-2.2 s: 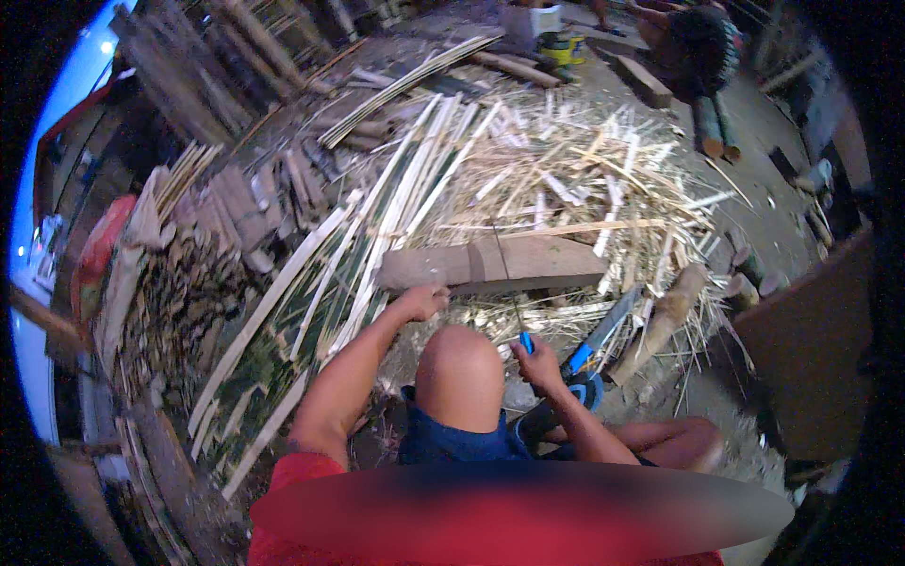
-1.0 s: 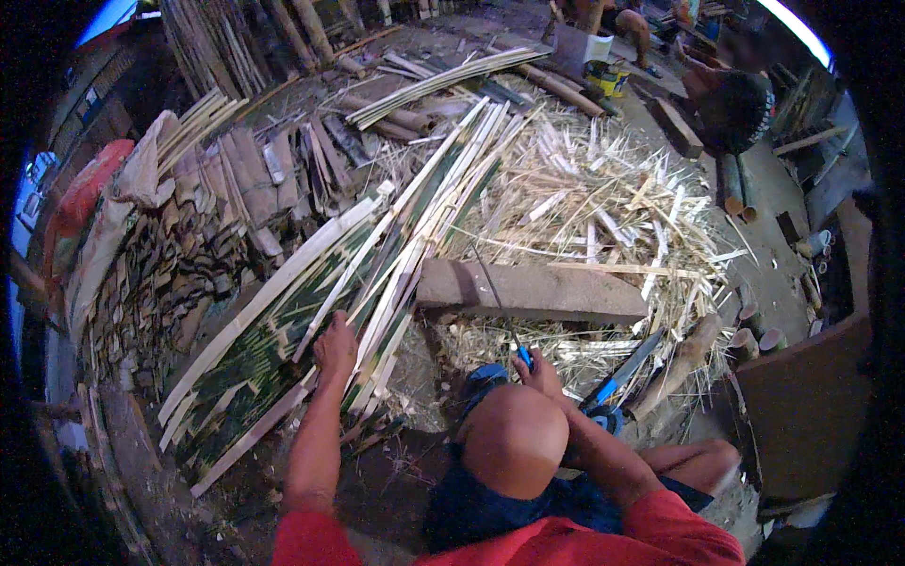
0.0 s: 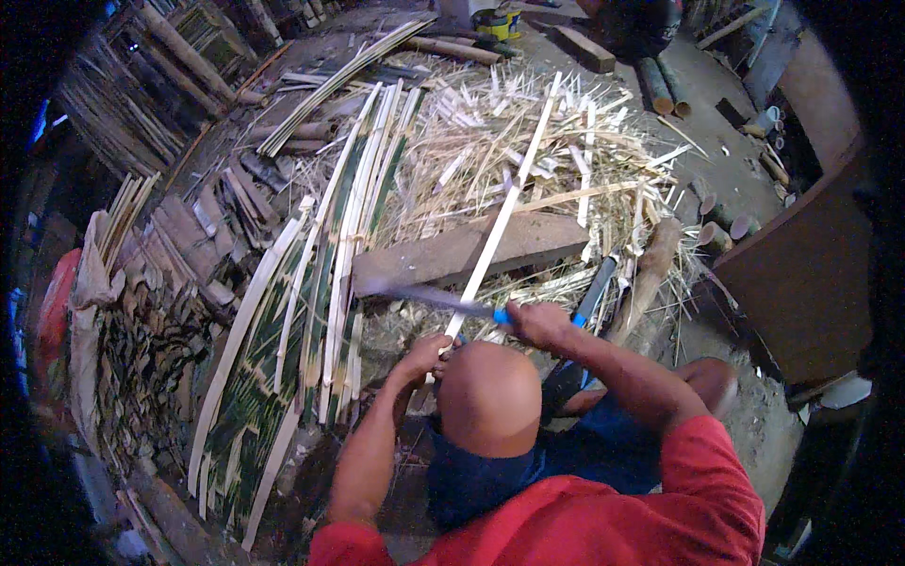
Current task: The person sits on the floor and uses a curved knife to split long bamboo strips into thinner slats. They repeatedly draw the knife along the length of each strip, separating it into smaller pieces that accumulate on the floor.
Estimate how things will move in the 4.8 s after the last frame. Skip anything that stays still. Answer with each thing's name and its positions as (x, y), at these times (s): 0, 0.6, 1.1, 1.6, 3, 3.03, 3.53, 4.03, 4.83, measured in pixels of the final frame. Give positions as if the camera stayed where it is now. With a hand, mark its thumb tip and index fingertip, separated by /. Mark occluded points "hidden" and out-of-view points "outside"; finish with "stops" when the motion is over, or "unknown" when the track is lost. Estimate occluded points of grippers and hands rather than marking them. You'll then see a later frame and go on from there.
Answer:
blue-handled knife: (450, 301) (436, 317) (429, 302) (486, 253) (513, 218) (509, 223) (500, 232) (476, 260) (493, 242)
long green-backed bamboo strip: (501, 224) (485, 220) (476, 217) (472, 264) (463, 286) (464, 289) (471, 272) (453, 302) (447, 308)
thin pale bamboo offcut: hidden hidden hidden hidden (419, 314) (419, 325) (421, 304) (413, 333) (414, 334)
left hand: (449, 338)/(456, 343) (443, 343)/(450, 351) (432, 354)/(440, 361) (440, 343)/(447, 351) (409, 374)/(420, 385) (409, 386)/(417, 395) (453, 298)/(461, 311) (430, 354)/(430, 369) (428, 353)/(433, 370)
right hand: (505, 322)/(518, 310) (500, 322)/(512, 311) (489, 318)/(497, 305) (514, 286)/(531, 285) (531, 264)/(544, 260) (538, 253)/(552, 251) (535, 266)/(550, 263) (507, 289)/(523, 284) (519, 274)/(537, 272)

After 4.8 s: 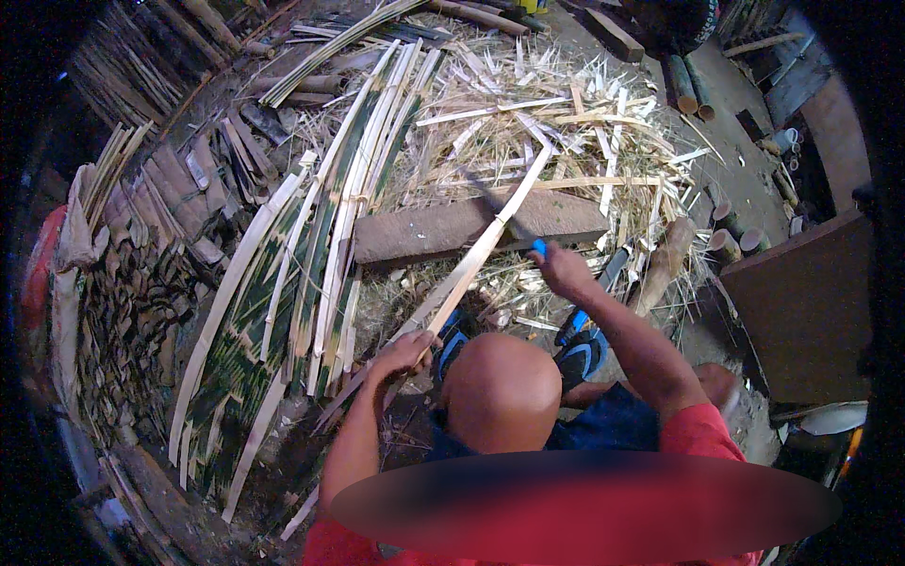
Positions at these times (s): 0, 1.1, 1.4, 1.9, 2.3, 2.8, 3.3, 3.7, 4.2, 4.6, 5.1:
blue-handled knife: (509, 218) (542, 232) (543, 237) (594, 228) (602, 225) (549, 255) (574, 216) (616, 218) (498, 257) (488, 273) (560, 192)
long green-backed bamboo strip: (460, 286) (477, 232) (477, 232) (477, 232) (477, 232) (477, 232) (489, 214) (447, 276) (455, 287) (451, 287) (425, 320)
thin pale bamboo offcut: (421, 311) (418, 276) (426, 260) (591, 151) (544, 185) (472, 236) (614, 161) stops
left hand: (430, 330)/(432, 348) (394, 355)/(382, 342) (399, 311)/(398, 293) (497, 240)/(489, 243) (501, 244)/(497, 248) (494, 252)/(488, 252) (503, 236)/(507, 214) (430, 322)/(420, 309) (446, 312)/(442, 314) (436, 316)/(433, 324) (412, 343)/(406, 347)
right hand: (534, 255)/(551, 254) (549, 270)/(558, 280) (550, 284)/(554, 294) (593, 276)/(577, 291) (590, 291)/(581, 296) (561, 301)/(561, 315) (575, 247)/(577, 259) (610, 249)/(600, 261) (539, 297)/(555, 290) (542, 276)/(556, 269) (579, 229)/(595, 230)

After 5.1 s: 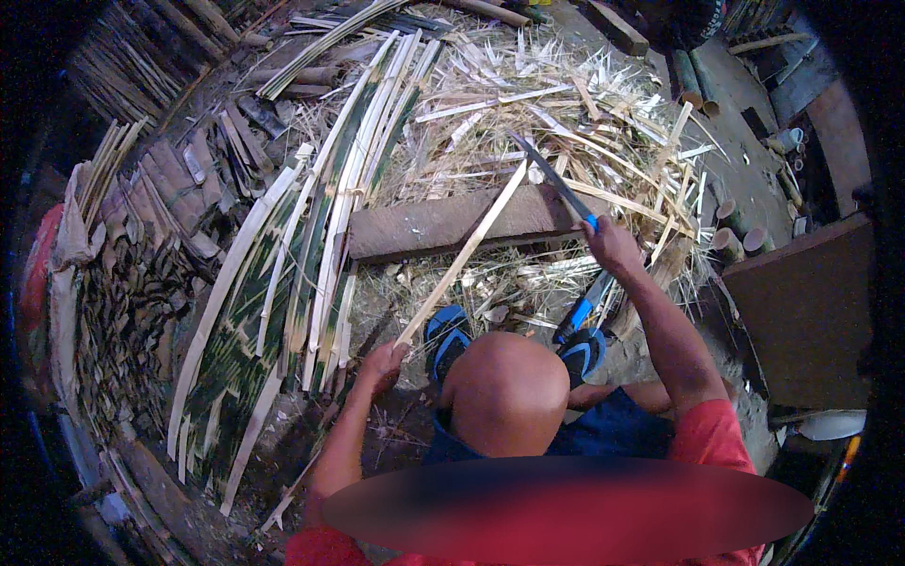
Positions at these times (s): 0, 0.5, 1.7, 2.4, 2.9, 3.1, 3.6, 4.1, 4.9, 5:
blue-handled knife: (560, 187) (562, 186) (581, 193) (522, 223) (508, 242) (472, 276) (544, 204) (540, 208) (573, 199) (555, 196)
long green-backed bamboo strip: (420, 317) (420, 314) (410, 315) (423, 315) (429, 308) (444, 300) (429, 311) (427, 313) (401, 323) (399, 326)
left hand: (407, 340)/(401, 343) (404, 338)/(401, 334) (385, 361)/(376, 343) (411, 338)/(406, 328) (423, 329)/(418, 326) (441, 316)/(434, 320) (428, 321)/(428, 320) (424, 327)/(422, 321) (390, 352)/(385, 333) (398, 336)/(394, 318)
right hand: (579, 226)/(595, 226) (575, 224)/(590, 232) (591, 233)/(605, 236) (551, 270)/(568, 263) (546, 282)/(558, 274) (513, 328)/(528, 315) (572, 246)/(586, 249) (557, 264)/(575, 258) (581, 242)/(595, 246) (578, 240)/(594, 241)

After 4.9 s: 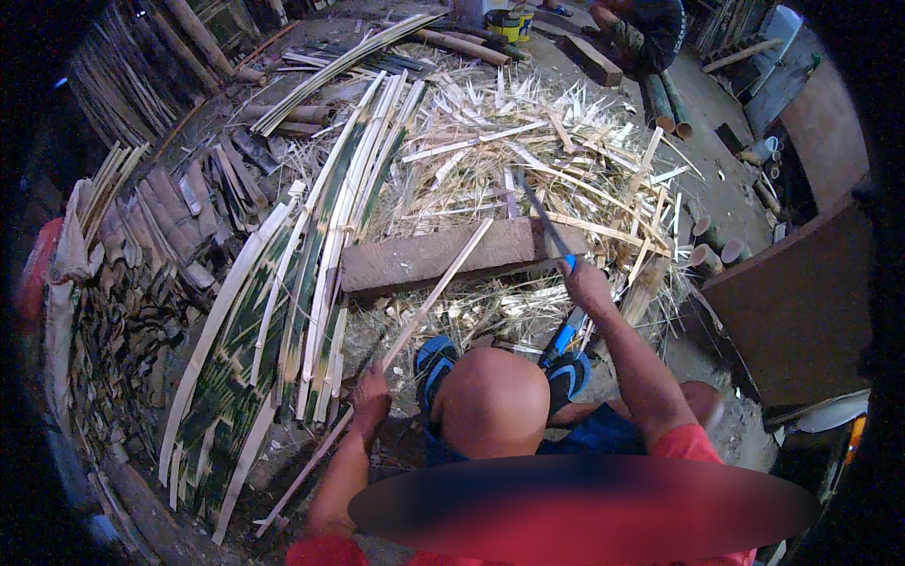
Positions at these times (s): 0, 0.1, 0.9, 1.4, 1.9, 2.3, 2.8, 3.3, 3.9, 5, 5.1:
blue-handled knife: (550, 229) (533, 228) (496, 315) (535, 267) (464, 304) (533, 245) (521, 251) (561, 210) (514, 254) (527, 254) (522, 244)
long green-backed bamboo strip: (392, 352) (391, 354) (298, 236) (476, 260) (460, 275) (457, 274) (464, 271) (454, 277) (450, 283) (461, 284) (461, 290)
left hand: (381, 381)/(376, 363) (389, 365)/(385, 347) (356, 262)/(340, 253) (440, 330)/(445, 333) (419, 357)/(417, 358) (402, 374)/(398, 374) (409, 374)/(401, 374) (398, 385)/(385, 381) (401, 384)/(395, 380) (402, 380)/(402, 380) (406, 381)/(406, 384)
right hand: (559, 269)/(574, 272) (557, 268)/(572, 268) (525, 345)/(540, 338) (551, 313)/(563, 307) (515, 332)/(528, 321) (555, 276)/(569, 273) (549, 278)/(561, 278) (577, 240)/(593, 245) (540, 282)/(556, 275) (542, 293)/(559, 287) (551, 279)/(565, 275)

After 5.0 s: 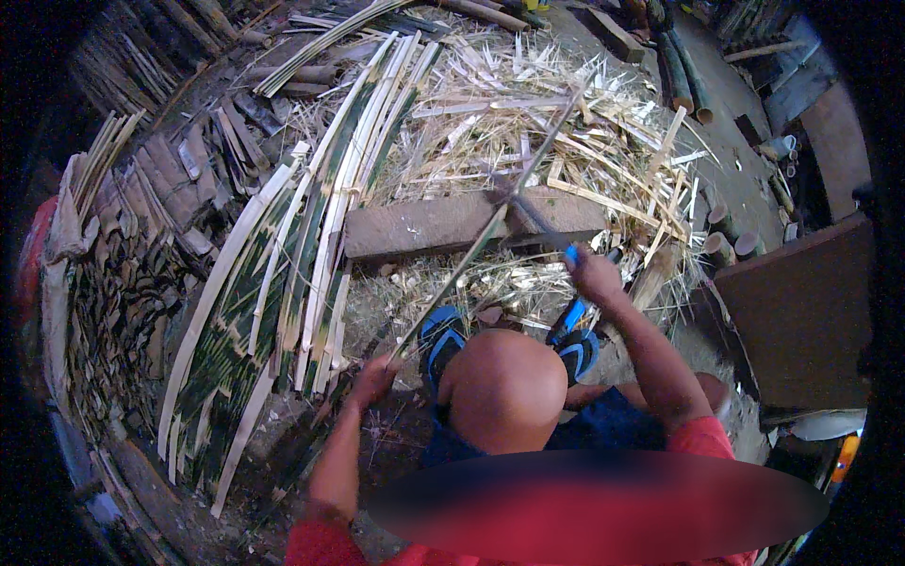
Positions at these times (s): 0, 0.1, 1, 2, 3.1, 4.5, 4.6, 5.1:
blue-handled knife: (543, 226) (538, 215) (549, 205) (445, 293) (511, 205) (528, 235) (452, 295) (502, 240)
long green-backed bamboo strip: (471, 253) (471, 260) (453, 281) (458, 292) (442, 313) (427, 309) (428, 306) (417, 313)
left hand: (406, 353)/(405, 352) (410, 354)/(410, 356) (410, 350)/(400, 337) (432, 324)/(435, 341) (422, 340)/(426, 355) (415, 345)/(417, 348) (419, 328)/(417, 332) (398, 354)/(391, 352)
right hand: (557, 268)/(574, 263) (566, 254)/(581, 251) (578, 245)/(593, 243) (525, 278)/(534, 266) (531, 248)/(544, 267) (555, 277)/(567, 275) (520, 319)/(530, 309) (546, 274)/(556, 268)

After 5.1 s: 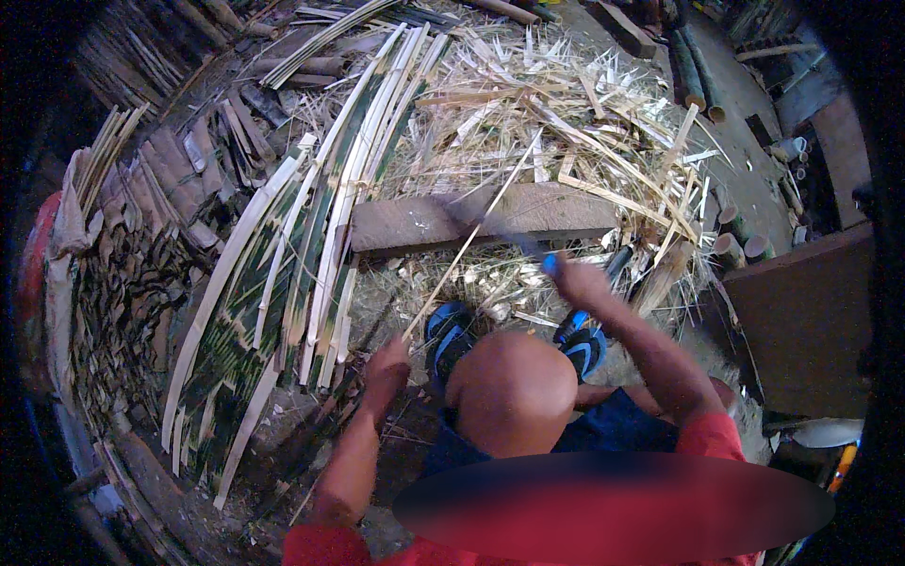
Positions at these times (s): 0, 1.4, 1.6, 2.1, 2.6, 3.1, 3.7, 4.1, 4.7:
blue-handled knife: (512, 236) (476, 261) (493, 252) (530, 232) (509, 257) (485, 292) (547, 239) (488, 235) (396, 288)
long green-backed bamboo strip: (424, 308) (428, 309) (421, 316) (432, 303) (417, 318) (428, 323) (403, 344) (354, 402) (298, 450)
left hand: (404, 350)/(397, 347) (409, 345)/(409, 343) (403, 363)/(398, 357) (452, 295)/(445, 274) (434, 309)/(428, 303) (439, 316)/(435, 308) (420, 327)/(417, 316) (412, 346)/(412, 344) (370, 373)/(362, 359)
right hand: (555, 272)/(565, 266) (535, 293)/(541, 282) (552, 287)/(556, 279) (557, 285)/(573, 281) (558, 301)/(574, 294) (549, 304)/(562, 293) (561, 266)/(564, 273) (513, 285)/(518, 301) (446, 319)/(459, 310)

